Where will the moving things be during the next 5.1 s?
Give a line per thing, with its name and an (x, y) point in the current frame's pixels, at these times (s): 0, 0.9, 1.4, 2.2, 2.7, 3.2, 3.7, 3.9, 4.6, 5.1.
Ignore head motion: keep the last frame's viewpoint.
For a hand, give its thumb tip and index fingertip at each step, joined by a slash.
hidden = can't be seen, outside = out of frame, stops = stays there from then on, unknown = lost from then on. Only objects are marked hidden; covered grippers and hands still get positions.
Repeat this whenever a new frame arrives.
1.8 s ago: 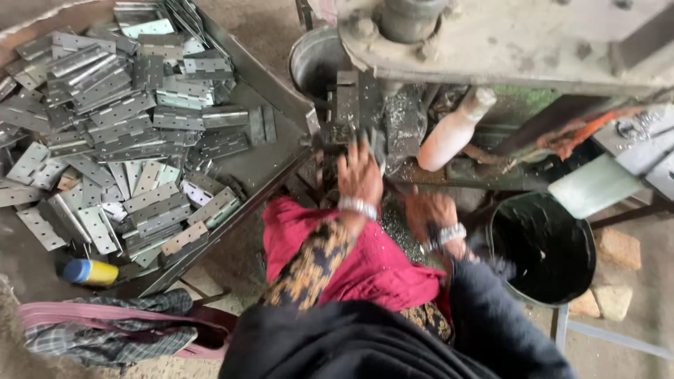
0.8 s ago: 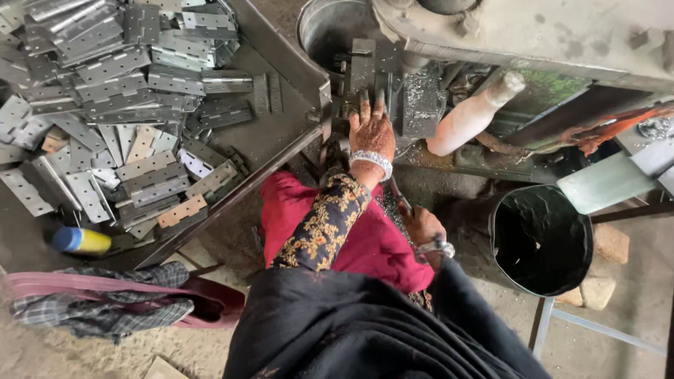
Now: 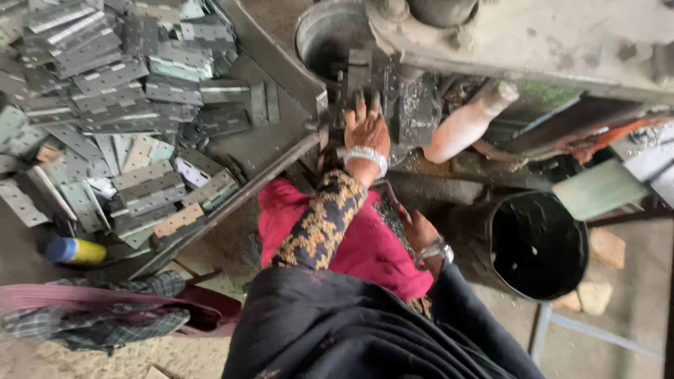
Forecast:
metal lever handle: (400, 211) (405, 190) (399, 182) (396, 197) (398, 208) (401, 213) (401, 196) stops
steel hinge: (379, 93) (379, 130) (382, 131) (382, 91) (381, 90) (374, 90) hidden hidden hidden hidden
steel hinge: (209, 188) (209, 188) (209, 188) (209, 188) (209, 188) (209, 188) (208, 183) (224, 172) (274, 116) (386, 118)
steel hinge: (220, 196) (220, 196) (220, 196) (220, 196) (220, 196) (219, 190) (218, 185) (232, 173) (287, 122) (254, 142)
left hand: (383, 125)/(379, 113) (382, 136)/(380, 125) (379, 147)/(372, 136) (384, 123)/(378, 116) (386, 116)/(377, 101) (387, 107)/(382, 94) (206, 188)/(197, 172) (216, 180)/(199, 170) (262, 123)/(255, 117) (388, 152)/(390, 137)
right hand: (404, 206)/(408, 204) (422, 162)/(440, 143) (410, 168)/(424, 154) (398, 210)/(408, 207) (400, 204)/(411, 207) (392, 206)/(407, 206) (420, 174)/(441, 158) (416, 172)/(433, 159) (409, 176)/(426, 163) (408, 185)/(426, 173)

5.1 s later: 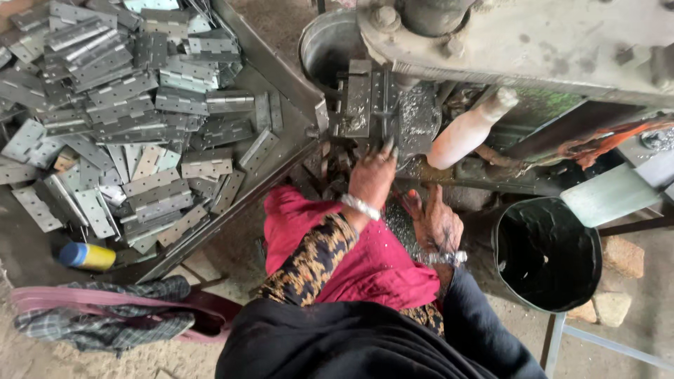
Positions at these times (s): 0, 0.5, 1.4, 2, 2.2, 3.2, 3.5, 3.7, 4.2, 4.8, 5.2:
metal lever handle: (405, 202) (403, 204) (402, 207) (399, 218) (402, 216) (400, 196) (405, 223) (403, 212) (403, 200) (401, 217) (410, 204)
steel hinge: (388, 126) (382, 112) (389, 99) (385, 90) (383, 89) (381, 125) (382, 117) (383, 119) (385, 97) (385, 88) hidden
left hand: (391, 160)/(392, 145) (385, 150)/(380, 148) (384, 131)/(380, 128) (385, 115)/(382, 103) (383, 121)/(381, 110) (392, 153)/(376, 145) (392, 140)/(376, 131) (388, 142)/(383, 135) (386, 126)/(379, 123) (384, 115)/(376, 105) (277, 140)/(269, 137)
right hand: (411, 192)/(430, 180) (405, 203)/(415, 198) (407, 222)/(412, 211) (401, 213)/(404, 219) (401, 214)/(415, 214) (400, 191)/(418, 180) (400, 213)/(415, 209) (407, 216)/(412, 208) (403, 210)/(418, 213) (400, 214)/(415, 218) (420, 188)/(436, 180)

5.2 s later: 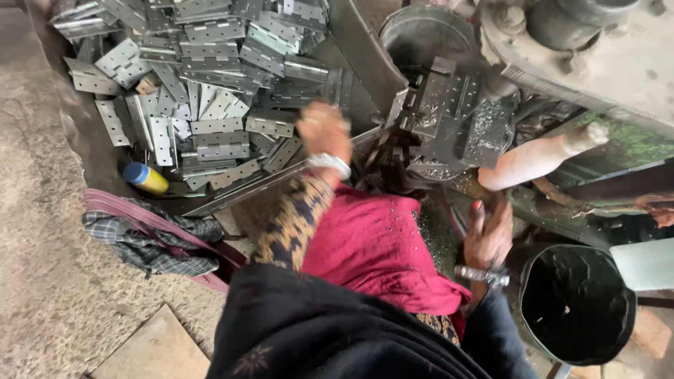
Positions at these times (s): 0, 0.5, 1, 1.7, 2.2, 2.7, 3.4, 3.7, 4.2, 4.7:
metal lever handle: (455, 218) (455, 218) (452, 207) (446, 221) (443, 220) (438, 231) (455, 215) (448, 214) (453, 215) (446, 225)
steel hinge: (321, 114) (450, 113) (455, 111) (456, 109) (461, 106) (462, 98) (463, 93) (447, 140) (449, 135) (454, 128)
left hand: (342, 119)/(334, 115) (438, 134)/(438, 124) (449, 158)/(438, 157) (445, 145)/(442, 139) (448, 135)/(445, 132) (455, 118)/(451, 109) (465, 139)/(462, 134) (448, 159)/(436, 154) (451, 160)/(439, 153) (448, 153)/(440, 143)
right hand: (471, 203)/(487, 200) (472, 200)/(491, 193) (448, 198)/(470, 190) (437, 229)/(444, 232) (437, 226)/(451, 231) (432, 235)/(445, 242) (440, 218)/(459, 210) (445, 224)/(460, 216) (446, 220)/(464, 218) (435, 230)/(447, 236)

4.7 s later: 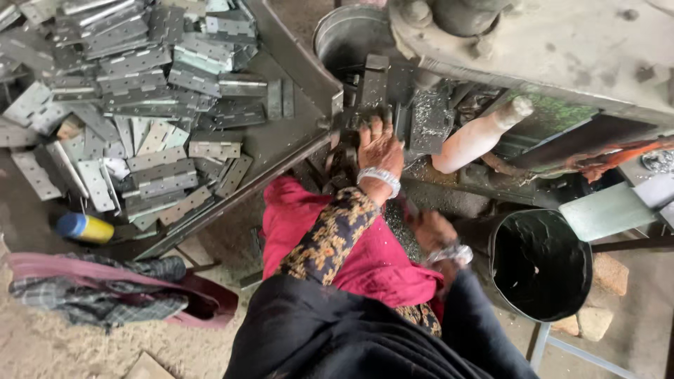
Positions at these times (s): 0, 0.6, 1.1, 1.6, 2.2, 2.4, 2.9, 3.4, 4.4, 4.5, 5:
metal lever handle: (409, 214) (405, 219) (404, 219) (402, 214) (408, 197) (408, 197) (413, 194) (415, 196) (409, 205) (407, 216) (407, 219)
steel hinge: (398, 120) (399, 110) (395, 105) (384, 107) hidden hidden hidden hidden hidden hidden hidden
steel hinge: (243, 85) (243, 85) (243, 85) (243, 85) (265, 89) (274, 106) (392, 120) (398, 100) (398, 96) stops
left hand: (398, 144)/(389, 136) (397, 138)/(395, 132) (394, 129)/(389, 120) (392, 132)/(386, 116) (262, 93)/(262, 92) (280, 119)/(272, 99) (382, 140)/(381, 135) (396, 138)/(389, 133) (397, 127)/(393, 118) (398, 124)/(394, 113) (399, 118)/(396, 104)
right hand: (401, 220)/(413, 224) (402, 217)/(414, 219) (400, 222)/(410, 226) (406, 223)/(416, 217) (434, 196)/(446, 178) (426, 190)/(443, 176) (408, 196)/(422, 182) (403, 198)/(417, 182) (404, 215)/(410, 217) (402, 219)/(417, 222) (402, 223)/(415, 228)

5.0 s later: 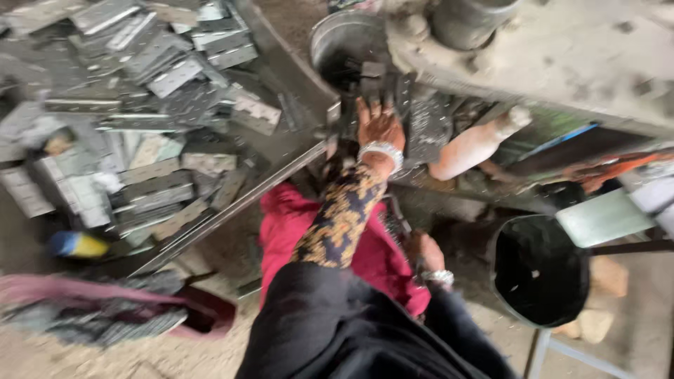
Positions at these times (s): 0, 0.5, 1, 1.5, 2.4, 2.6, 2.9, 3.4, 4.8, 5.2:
metal lever handle: (403, 227) (406, 202) (406, 207) (403, 226) (405, 218) (404, 229) (398, 216) (398, 216) (407, 213) (407, 216)
steel hinge: (394, 97) (390, 148) (384, 141) (389, 126) (392, 94) (394, 98) (363, 136) hidden hidden hidden
steel hinge: (255, 111) (255, 111) (255, 111) (255, 111) (255, 111) (255, 111) (255, 111) (234, 97) (392, 105) (395, 112)
left hand: (395, 124)/(392, 110) (388, 155)/(385, 143) (395, 153)/(381, 143) (392, 148)/(387, 141) (389, 134)/(389, 120) (398, 127)/(392, 109) (361, 144)/(361, 128) (257, 106)/(250, 85) (393, 138)/(385, 133) (389, 141)/(386, 134)
right hand: (399, 229)/(412, 234) (415, 219)/(420, 197) (415, 213)/(420, 200) (411, 229)/(420, 233) (400, 225)/(412, 224) (403, 225)/(412, 225) (407, 222)/(428, 204) (417, 197)/(433, 173) (404, 220)/(412, 223) (401, 229)/(413, 231)

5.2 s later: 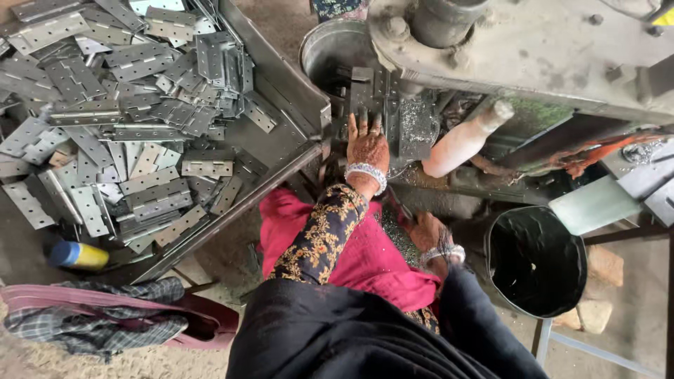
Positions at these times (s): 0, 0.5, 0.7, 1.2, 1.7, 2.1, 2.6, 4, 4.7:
steel hinge: (385, 114) (384, 111) (383, 109) (383, 101) (381, 138) (385, 112) (385, 113) (372, 100) hidden
steel hinge: (207, 164) (207, 164) (207, 164) (207, 164) (207, 164) (207, 164) (207, 164) (207, 164) (216, 151)
left hand: (381, 142)/(378, 136) (381, 142)/(381, 134) (380, 135)/(378, 126) (380, 129)/(377, 124) (387, 163)/(377, 138) (400, 132)/(394, 135) (388, 141)/(379, 134) (379, 129)/(379, 126) (237, 152)/(228, 139)
right hand: (398, 228)/(410, 230) (401, 217)/(408, 217) (401, 221)/(409, 220) (399, 223)/(410, 224) (403, 213)/(416, 200) (397, 214)/(413, 205) (397, 221)/(413, 221) (396, 233)/(409, 231) (400, 219)/(416, 208)

